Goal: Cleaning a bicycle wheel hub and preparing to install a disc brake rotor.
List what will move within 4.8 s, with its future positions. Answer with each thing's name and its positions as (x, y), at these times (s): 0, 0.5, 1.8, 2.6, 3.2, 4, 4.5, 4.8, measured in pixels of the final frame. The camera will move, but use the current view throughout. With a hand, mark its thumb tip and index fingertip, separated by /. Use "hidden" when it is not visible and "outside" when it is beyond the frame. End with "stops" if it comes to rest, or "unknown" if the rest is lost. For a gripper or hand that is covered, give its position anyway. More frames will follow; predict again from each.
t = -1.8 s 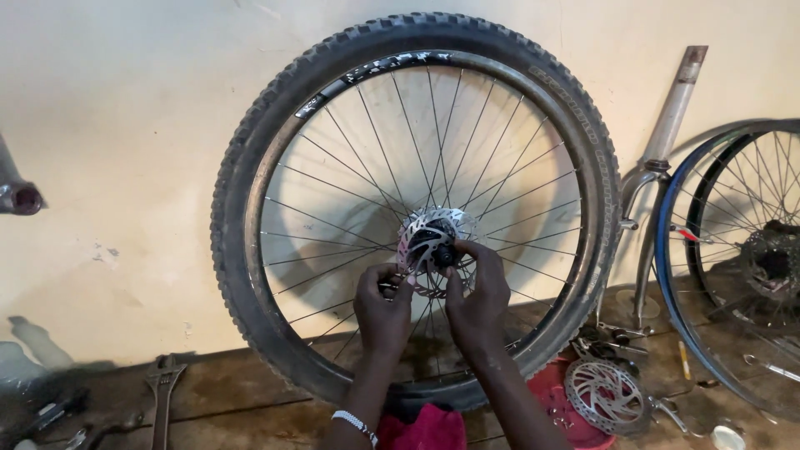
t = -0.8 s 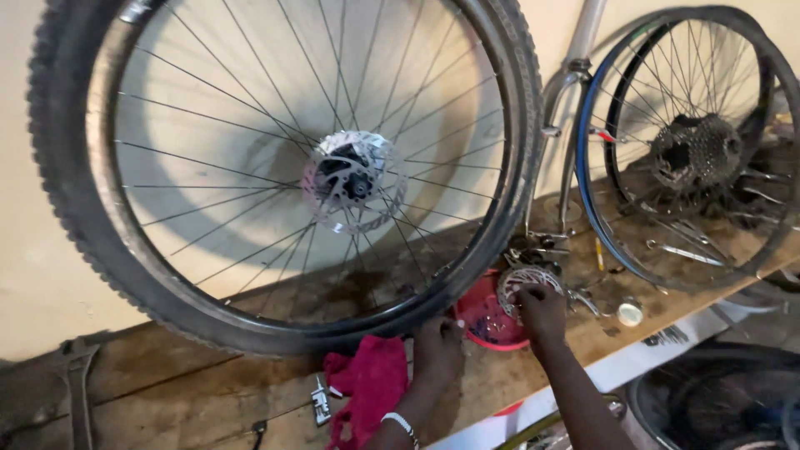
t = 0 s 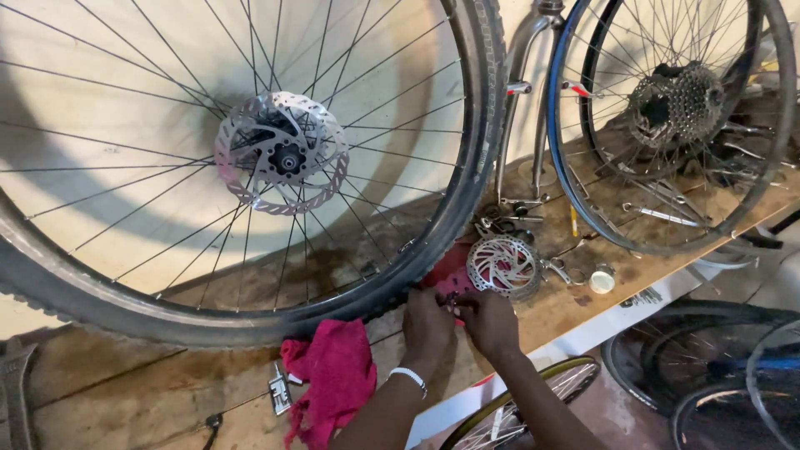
folding bike multi-tool: (280, 392) (280, 392) (280, 392) (267, 398) (257, 403) (277, 316) (309, 266) (322, 253)
small dark rotor bolts: (452, 302) (452, 298) (401, 333) (234, 414) hidden hidden hidden hidden
left hand: (445, 301)/(445, 306) (438, 295)/(441, 295) (404, 302)/(414, 310) (229, 370)/(241, 375) (235, 381)/(244, 379) (235, 284)/(251, 289) (248, 239)/(271, 238) (273, 221)/(293, 225)
right hand: (458, 306)/(455, 300) (462, 306)/(462, 301) (410, 306)/(409, 297) (244, 399)/(246, 391) (231, 430)/(261, 402) (231, 341)/(252, 315) (277, 297)/(289, 260) (302, 284)/(303, 239)

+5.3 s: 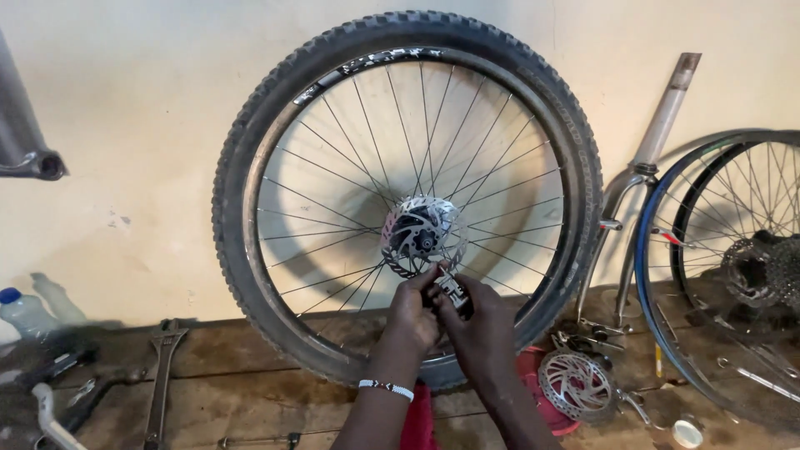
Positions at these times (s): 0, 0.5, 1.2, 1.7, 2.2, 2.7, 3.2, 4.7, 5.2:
folding bike multi-tool: (451, 290) (448, 271) (444, 267) (440, 265) (440, 263) (439, 258) (437, 251) (434, 253) (424, 258)
left hand: (436, 263)/(445, 262) (433, 252)/(443, 247) (405, 269)/(412, 279) (400, 267)/(398, 266) (412, 271)/(414, 271) (418, 270)/(422, 272) (430, 281)/(432, 283) (425, 252)/(436, 257) (423, 254)/(437, 270)
right hand: (440, 299)/(457, 271) (437, 279)/(458, 261) (431, 273)/(449, 256) (427, 269)/(446, 255) (426, 268)/(447, 252) (427, 261)/(446, 245) (424, 253)/(443, 239) (422, 263)/(444, 259) (430, 241)/(423, 284)

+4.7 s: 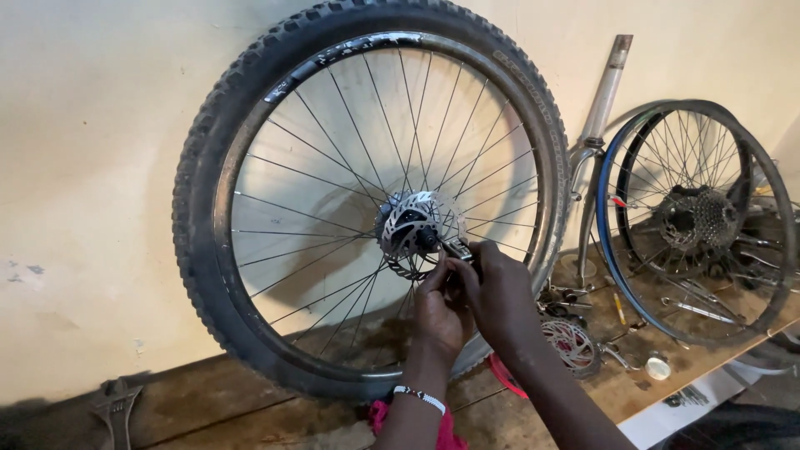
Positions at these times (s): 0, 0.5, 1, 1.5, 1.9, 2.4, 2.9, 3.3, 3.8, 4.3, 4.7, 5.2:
left hand: (445, 250)/(456, 254) (438, 253)/(456, 267) (444, 245)/(457, 262) (452, 234)/(465, 247) (446, 245)/(460, 275) (440, 230)/(453, 253) (439, 232)/(454, 261) (438, 239)/(455, 265) (435, 248)/(455, 269) (432, 249)/(451, 258) (443, 245)/(461, 242) (438, 250)/(450, 248)
right hand: (448, 263)/(466, 255) (456, 238)/(451, 284) (454, 250)/(465, 243) (461, 242)/(469, 260) (465, 245)/(454, 279) (459, 245)/(464, 263) (455, 247)/(473, 256) (463, 243)/(470, 255) (454, 246)/(450, 275) (449, 256)/(466, 265) (456, 246)/(462, 280) (454, 251)/(468, 281)

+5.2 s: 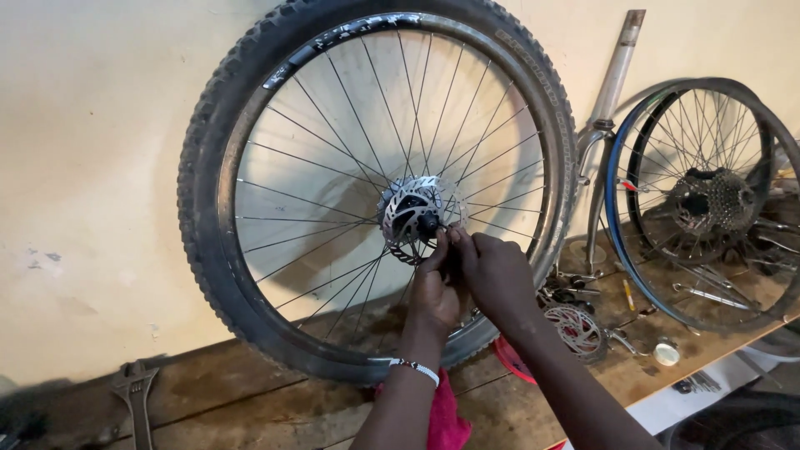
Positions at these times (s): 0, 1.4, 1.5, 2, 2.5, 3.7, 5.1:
left hand: (440, 233)/(452, 230) (438, 230)/(453, 234) (434, 234)/(453, 248) (437, 225)/(451, 233) (447, 226)/(461, 252) (445, 224)/(457, 247) (416, 265)/(407, 275)
right hand: (454, 233)/(470, 263) (453, 231)/(470, 257) (458, 223)/(457, 261) (443, 236)/(461, 247) (451, 223)/(456, 250) (466, 221)/(461, 251) (444, 229)/(457, 238)

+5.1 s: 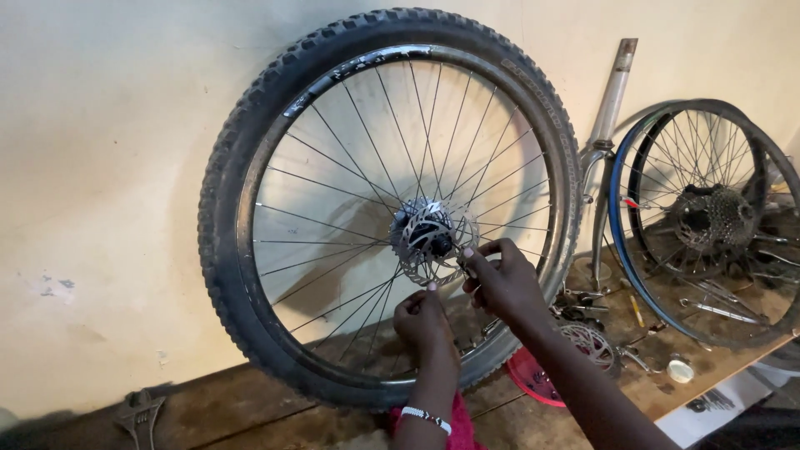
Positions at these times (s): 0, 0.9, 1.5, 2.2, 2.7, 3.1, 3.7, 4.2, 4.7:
folding bike multi-tool: (468, 265) (469, 267) (472, 263) (472, 253) (463, 249) stops
left hand: (434, 287)/(425, 297) (438, 266)/(427, 253) (429, 264)/(424, 248) stops
right hand: (466, 251)/(477, 259) (464, 253)/(472, 258) (454, 268)/(473, 256) (474, 247)/(471, 252) (452, 249)/(465, 260) (455, 251)/(467, 265) (462, 236)/(475, 250) (468, 240)/(463, 263) (450, 259)/(474, 248)

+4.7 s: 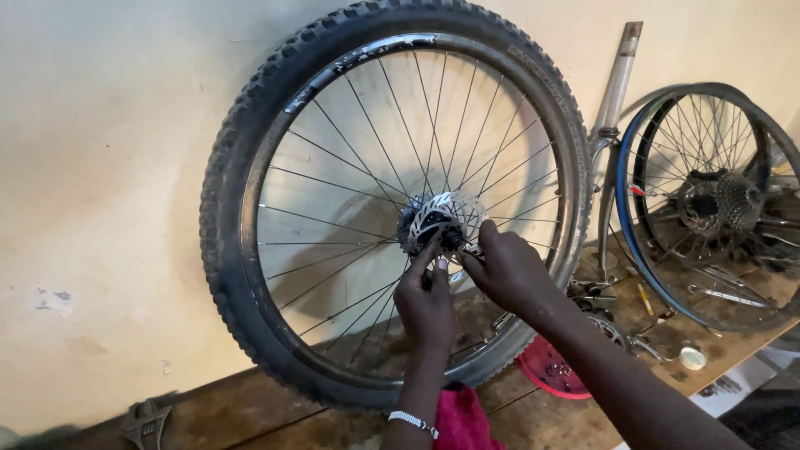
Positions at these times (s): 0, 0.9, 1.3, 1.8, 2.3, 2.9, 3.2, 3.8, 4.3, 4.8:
folding bike multi-tool: (472, 250) (482, 252) (498, 285) (509, 265) (504, 264) (501, 261) (500, 268) (474, 273) (463, 261) (456, 257)
left hand: (441, 263)/(435, 242) (439, 285)/(441, 274) (449, 321)/(456, 309) (441, 273)/(461, 280) (458, 247)/(464, 245) (466, 252)/(471, 239) (470, 262)/(480, 254) (449, 252)/(460, 254) (439, 243)/(452, 244) (438, 241)/(449, 242)
right hand: (459, 257)/(483, 244) (460, 246)/(486, 259) (473, 283)/(493, 276) (484, 261)/(497, 256) (486, 260)/(505, 250) (488, 267)/(494, 247) (488, 277)/(491, 252) (463, 285)/(470, 253) (448, 276)/(456, 241) (446, 270)/(453, 238)

